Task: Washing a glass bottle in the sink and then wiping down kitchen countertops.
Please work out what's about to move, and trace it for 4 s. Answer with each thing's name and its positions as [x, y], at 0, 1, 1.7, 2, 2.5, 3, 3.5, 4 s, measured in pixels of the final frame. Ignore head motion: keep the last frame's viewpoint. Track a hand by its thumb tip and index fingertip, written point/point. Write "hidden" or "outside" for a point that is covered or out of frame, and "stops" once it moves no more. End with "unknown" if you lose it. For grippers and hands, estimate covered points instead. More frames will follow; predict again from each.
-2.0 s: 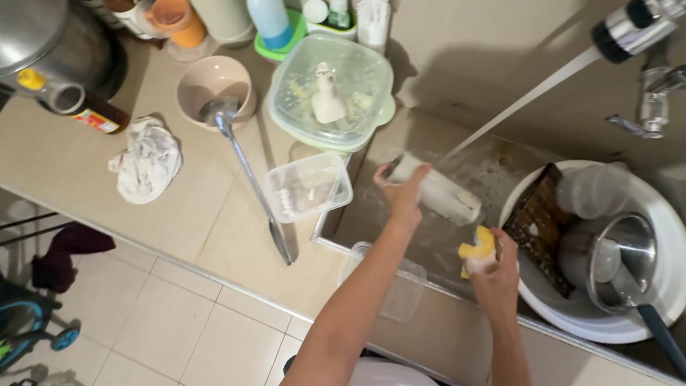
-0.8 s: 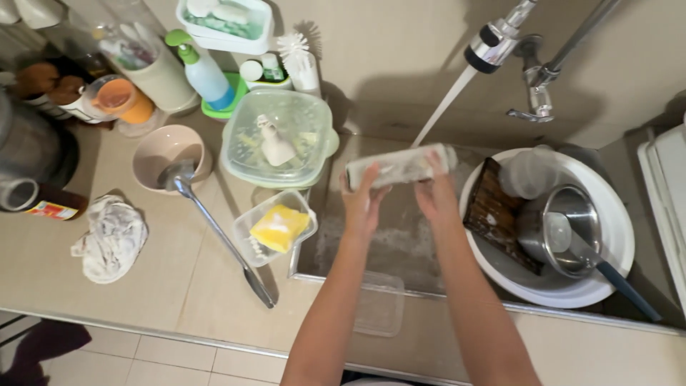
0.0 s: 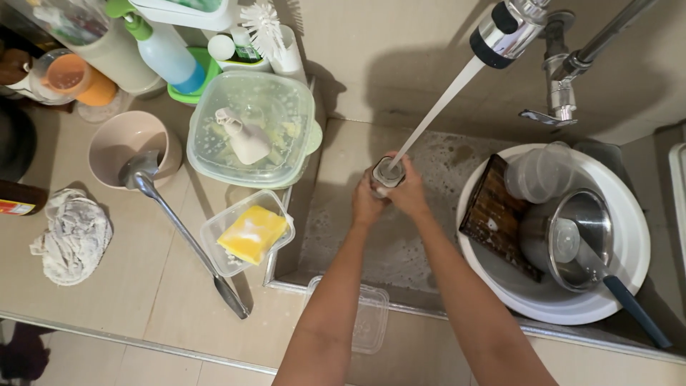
square clear glass bottle: [386, 177] hidden [375, 188] [375, 182] [379, 183] [383, 180] [378, 204] [387, 202]
left hand: [394, 195]/[378, 165] [402, 132]/[400, 140] [359, 170]/[361, 159] [383, 204]/[369, 169] [383, 204]/[371, 175] [385, 205]/[371, 176] [367, 225]/[360, 197] [388, 240]/[377, 177]
right hand: [374, 185]/[387, 157] [406, 147]/[391, 148] [389, 169]/[387, 158] [376, 186]/[383, 164] [369, 194]/[383, 170] [371, 195]/[386, 172] [394, 183]/[391, 183] [412, 193]/[388, 193]

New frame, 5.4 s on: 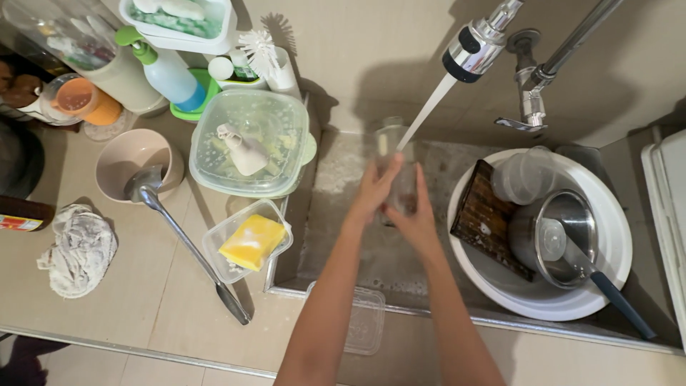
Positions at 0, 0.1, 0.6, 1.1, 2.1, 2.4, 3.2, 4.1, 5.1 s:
square clear glass bottle: [396, 172] [393, 171] [388, 167] [390, 158] [389, 187] [390, 188] [397, 207] [393, 183] [391, 184]
left hand: [393, 157]/[395, 164] [406, 160]/[386, 150] [394, 156]/[390, 157] [394, 149]/[391, 145] [417, 160]/[400, 142] [418, 162]/[400, 144] [362, 173]/[387, 179] [403, 188]/[395, 170] [349, 191]/[376, 197]
right hand: [386, 208]/[419, 164] [384, 212]/[415, 170] [382, 209]/[415, 172] [388, 190]/[391, 177] [370, 220]/[382, 199] [371, 221]/[382, 201] [395, 224]/[425, 197] [380, 222]/[385, 202] [390, 139]/[393, 141]

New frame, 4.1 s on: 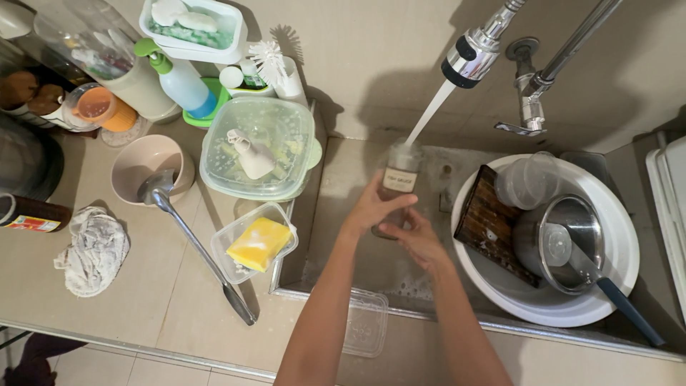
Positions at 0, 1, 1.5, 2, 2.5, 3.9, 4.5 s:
square clear glass bottle: [398, 189] [395, 190] [394, 209] [415, 204] [397, 176] [400, 191] [403, 186]
left hand: [407, 194]/[400, 176] [353, 194]/[380, 202] [364, 182]/[364, 186] [399, 190]/[390, 186] [405, 180]/[394, 169] [401, 130]/[380, 135] [409, 131]/[399, 135]
right hand: [382, 227]/[388, 207] [396, 145]/[400, 146] [434, 180]/[417, 195] [462, 195]/[444, 191] [437, 171]/[405, 166] [399, 200]/[415, 180] [388, 211]/[425, 176]

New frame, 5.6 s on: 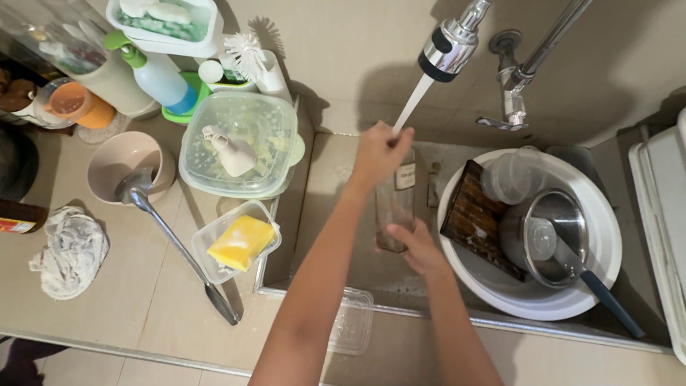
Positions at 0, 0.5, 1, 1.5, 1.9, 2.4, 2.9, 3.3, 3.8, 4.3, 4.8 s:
square clear glass bottle: [396, 195] [402, 183] [404, 184] [404, 183] [399, 210] [380, 188] [386, 179] [387, 198] [395, 189] [385, 184] [385, 187]
left hand: [413, 131]/[399, 146] [419, 141]/[405, 108] [431, 150]/[422, 141] [430, 150]/[421, 142] [410, 181]/[381, 172] [384, 171]/[366, 161] [404, 188]/[382, 151] [397, 212]/[381, 168] [346, 193]/[357, 199] [377, 212]/[355, 183] [391, 204]/[370, 169]
right hand: [389, 228]/[385, 214] [376, 215]/[398, 190] [376, 215]/[402, 185] [376, 215]/[400, 187] [404, 200]/[390, 217] [417, 182]/[413, 175] [391, 121]/[403, 123] [386, 157]/[389, 156] [397, 145]/[396, 147] [413, 138]/[408, 143] [407, 153]/[384, 166]

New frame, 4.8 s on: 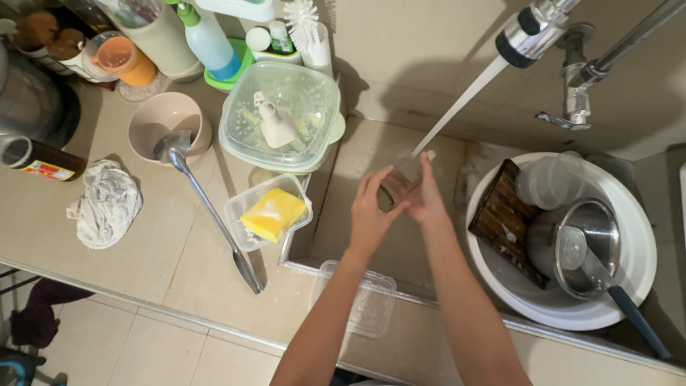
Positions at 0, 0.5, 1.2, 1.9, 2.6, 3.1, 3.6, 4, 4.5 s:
square clear glass bottle: [400, 188] [416, 173] [409, 179] [413, 179] [408, 173] [404, 172] [402, 174] [413, 225] [394, 275]
chrome faucet handle: [562, 121] [562, 121] [562, 121] [562, 121] [562, 121] [546, 135] [580, 124] [581, 148] [581, 148]
left hand: [406, 206]/[390, 169] [427, 181]/[423, 152] [413, 169]/[401, 161] [420, 212]/[413, 174] [420, 206]/[405, 173] [418, 203]/[397, 166] [417, 203]/[391, 170] [404, 192]/[422, 207] [379, 238]/[410, 260]
right hand: [425, 156]/[399, 167] [431, 150]/[409, 150] [435, 145]/[414, 160] [406, 166]/[416, 156] [493, 151]/[554, 129] [501, 119]/[560, 94] [564, 89]/[557, 110] [484, 175]/[480, 175] [417, 246]/[393, 260]

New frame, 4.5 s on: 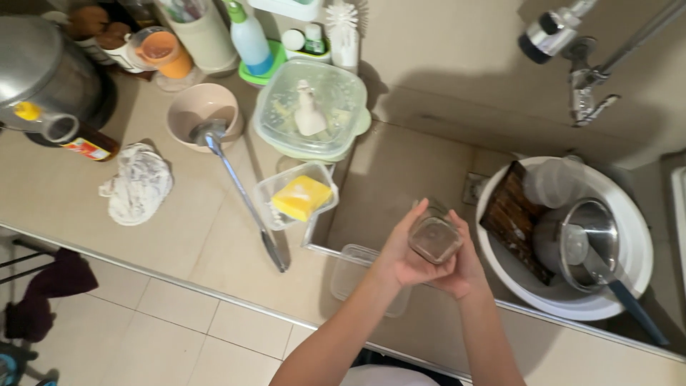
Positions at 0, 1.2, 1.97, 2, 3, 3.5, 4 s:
square clear glass bottle: [434, 236] [367, 276] [177, 277] [167, 274] [282, 192] [97, 204] [116, 187]
dark sauce bottle with yellow cap: [75, 135] [75, 135] [75, 135] [75, 135] [75, 135] [75, 135] [114, 136]
left hand: [422, 201]/[449, 220] [371, 222]/[397, 249] [242, 293]/[233, 255] [236, 290]/[223, 254] [62, 220]/[52, 189] [89, 199]/[84, 189] [70, 127]/[34, 107]
right hand: [453, 213]/[432, 224] [414, 240]/[387, 243] [250, 263]/[258, 223] [234, 266]/[243, 223] [344, 197]/[325, 171] [144, 226]/[164, 186] [162, 213]/[175, 175]

